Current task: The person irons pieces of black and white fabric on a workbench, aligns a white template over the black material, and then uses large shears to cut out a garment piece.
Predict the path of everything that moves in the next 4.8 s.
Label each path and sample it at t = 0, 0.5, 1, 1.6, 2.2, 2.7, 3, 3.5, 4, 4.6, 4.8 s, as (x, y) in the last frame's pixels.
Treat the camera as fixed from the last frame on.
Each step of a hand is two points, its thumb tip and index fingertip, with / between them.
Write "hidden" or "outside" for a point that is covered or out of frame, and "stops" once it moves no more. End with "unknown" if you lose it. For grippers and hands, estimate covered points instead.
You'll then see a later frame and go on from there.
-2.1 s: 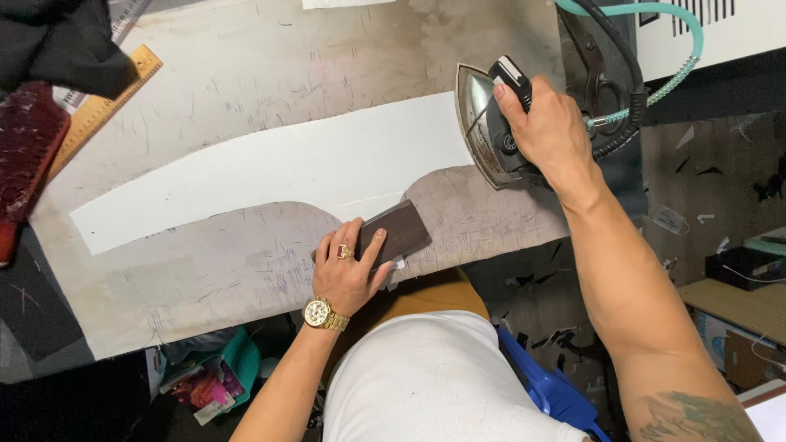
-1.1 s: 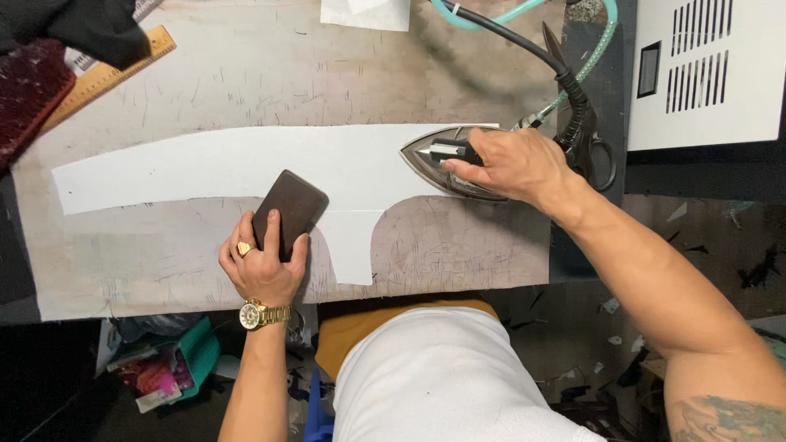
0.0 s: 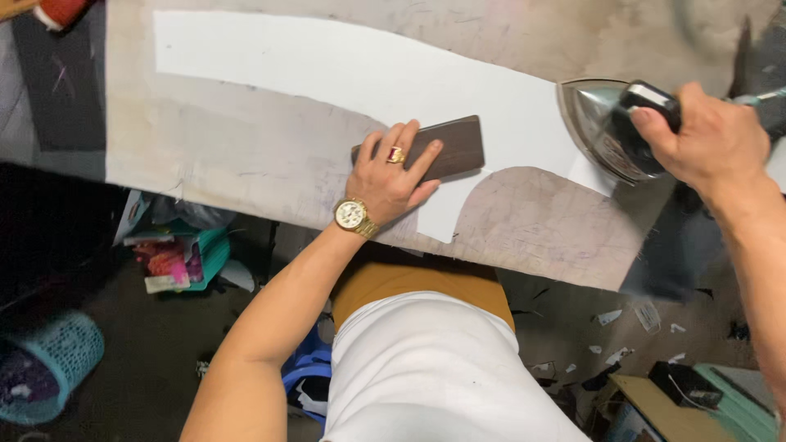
steam iron: (624, 129) (632, 119) (665, 121) (676, 120) (675, 121) (673, 123) stops
dark rectangular pressing block: (430, 151) (449, 131) (435, 112) (426, 104) stops
left hand: (442, 173)/(439, 142) (449, 155)/(440, 123) (443, 141)/(423, 108) (434, 131)/(414, 102) stops
right hand: (640, 113)/(691, 117) (629, 106)/(677, 118) (648, 106)/(669, 119) (665, 107)/(672, 120) stops

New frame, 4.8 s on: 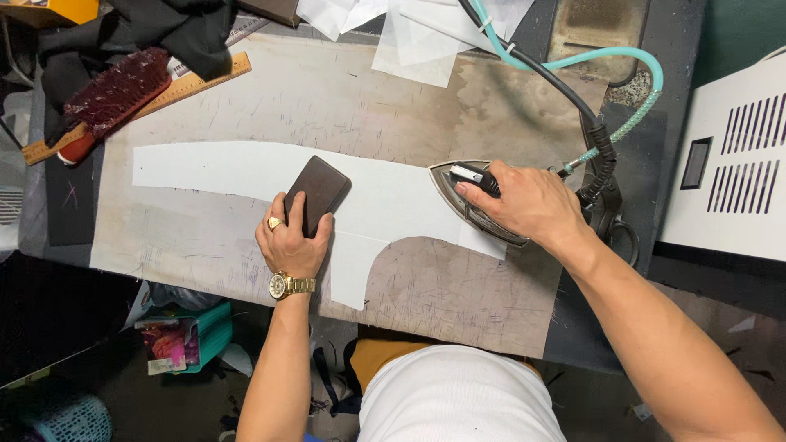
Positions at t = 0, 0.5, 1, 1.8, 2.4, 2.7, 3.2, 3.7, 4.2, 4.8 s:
steam iron: (484, 198) (484, 197) (485, 195) (518, 143) (544, 118) (490, 200) (469, 220) stops
dark rectangular pressing block: (316, 194) (315, 194) (317, 192) (465, 221) (415, 153) (346, 175) stops
left hand: (329, 214)/(303, 195) (329, 214)/(303, 196) (329, 215)/(303, 195) (464, 247)/(474, 217) (415, 183)/(405, 154) (355, 202)/(338, 178) stops
right hand: (463, 186)/(498, 194) (463, 187)/(499, 195) (465, 186)/(499, 194) (491, 130)/(529, 137) (502, 95)/(529, 113) (476, 192)/(507, 199) (445, 232)/(484, 229) (441, 243)/(475, 245) stops

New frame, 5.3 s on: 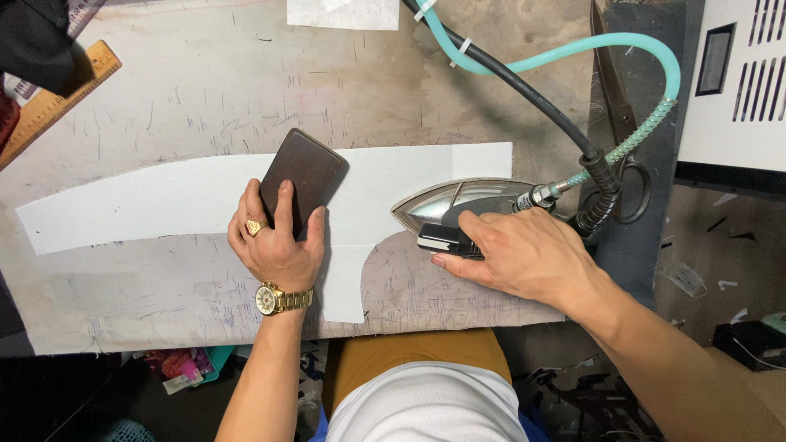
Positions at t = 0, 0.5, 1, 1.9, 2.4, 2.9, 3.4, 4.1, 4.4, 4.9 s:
steam iron: (462, 217) (462, 217) (461, 217) (463, 217) (492, 259) (522, 309) (444, 238) (480, 198) (480, 196) (515, 157)
dark rectangular pressing block: (301, 182) (302, 181) (301, 181) (315, 191) (417, 191) (462, 181) (293, 189) (293, 189) (300, 190) (400, 186)
left hand: (320, 207)/(289, 184) (320, 206)/(289, 183) (320, 206)/(289, 183) (328, 220)/(305, 194) (415, 222)/(418, 189) (452, 216)/(462, 180) (312, 219)/(285, 193) (311, 218)/(283, 193) (322, 219)/(292, 192) (423, 214)/(392, 186)
right hand: (437, 259)/(478, 244) (439, 260)/(478, 244) (437, 259)/(477, 244) (441, 263)/(481, 245) (468, 311)/(504, 292) (507, 351)/(532, 339) (425, 232)/(467, 227) (463, 171)/(508, 182) (466, 170)/(508, 181) (491, 127)/(535, 135)

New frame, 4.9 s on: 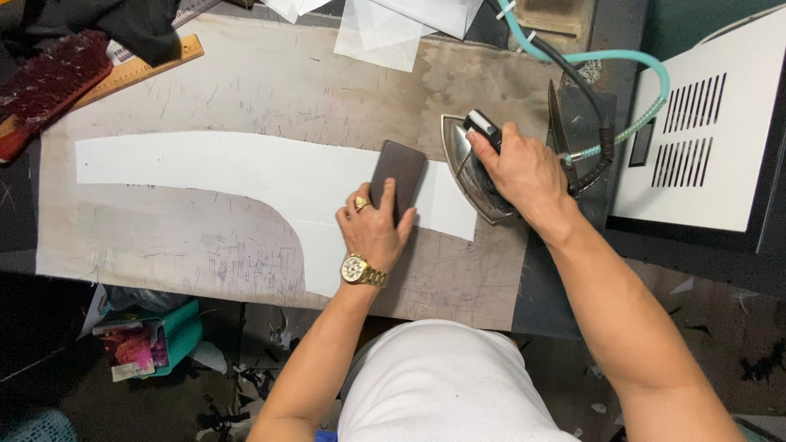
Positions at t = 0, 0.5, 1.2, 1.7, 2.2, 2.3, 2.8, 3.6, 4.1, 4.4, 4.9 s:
steam iron: (485, 166) (521, 116) (525, 114) (514, 123) (507, 144) stops
dark rectangular pressing block: (397, 182) (469, 207) (375, 144) (221, 53) stops
black fabric piece with white backing: (307, 178) (307, 178) (307, 178) (307, 178) (309, 215) (302, 225) (296, 323) (261, 312) (292, 233) (283, 225) (290, 219)
left hand: (411, 210)/(390, 180) (477, 227)/(462, 200) (376, 175)/(375, 141) (193, 141)/(179, 124) (170, 264)/(156, 264) (165, 303)/(145, 302) outside (81, 359)/(111, 313) (18, 185)/(19, 177) (64, 203)/(72, 188) (72, 190)/(49, 182)
right hand: (469, 137)/(502, 155) (502, 68)/(529, 83) (506, 70)/(539, 89) (509, 79)/(539, 84) (394, 202)/(391, 152) (397, 206)/(392, 159) (429, 275)/(422, 254) (423, 339)/(406, 334) (494, 290)/(474, 266) (409, 272)/(403, 262) (439, 243)/(470, 236)

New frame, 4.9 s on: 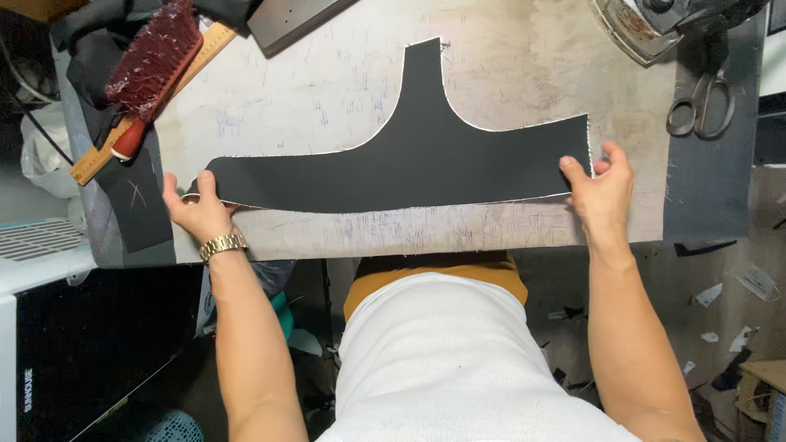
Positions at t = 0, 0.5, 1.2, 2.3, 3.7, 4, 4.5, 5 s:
black fabric piece with white backing: (411, 162) (348, 184) (349, 183) (332, 190) (431, 189) (420, 194) (426, 187) (426, 187)
large tailor's shears: (705, 86) (705, 86) (705, 86) (705, 86) (705, 86) (705, 86) (725, 90) (722, 206)
left hand: (199, 176)/(175, 175) (134, 209)/(108, 193) (465, 211)/(445, 160) (393, 169)/(388, 164) (328, 207)/(309, 177) (254, 201)/(224, 184) (545, 242)/(546, 211) (582, 273)/(597, 258)
right hand: (568, 161)/(600, 148) (484, 219)/(492, 199) (470, 195)/(471, 174) (499, 158)/(506, 157) (502, 207)/(512, 184) (670, 170)/(685, 157) (692, 118)/(706, 108) (683, 263)/(676, 268)

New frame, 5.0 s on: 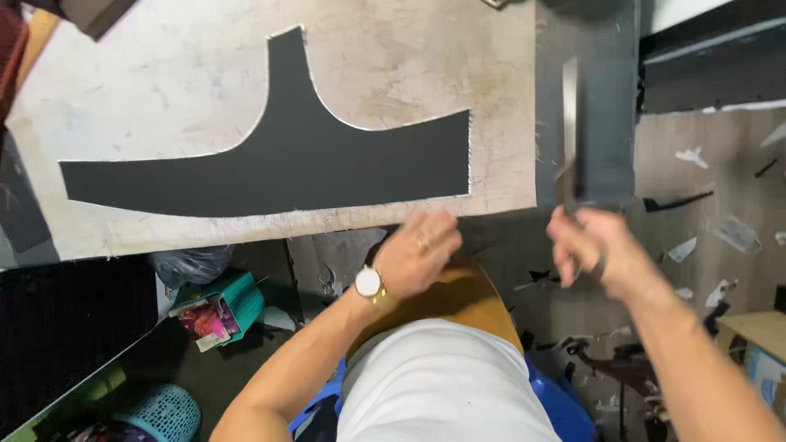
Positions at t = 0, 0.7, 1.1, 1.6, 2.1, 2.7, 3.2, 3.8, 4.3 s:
black fabric piece with white backing: (289, 162) (289, 164) (292, 163) (295, 164) (295, 165) (295, 164) (293, 165) (291, 166) (304, 178)
large tailor's shears: (569, 166) (482, 256) (473, 246) (471, 248) (471, 246) (470, 219) (470, 208) (649, 287) (511, 235)
left hand: (442, 248)/(454, 231) (450, 183)/(456, 180) (444, 186)/(453, 185) (443, 188)/(454, 185) (442, 184)/(454, 184) (444, 184)/(454, 184) (452, 187)/(456, 186) (525, 267)/(532, 247) (204, 171)/(197, 165)
right hand: (550, 230)/(548, 236) (482, 310)/(469, 305) (459, 299)/(459, 293) (455, 297)/(455, 294) (457, 294)/(454, 291) (451, 267)/(452, 269) (448, 256)/(452, 256) (593, 297)/(589, 297) (501, 295)/(502, 274)

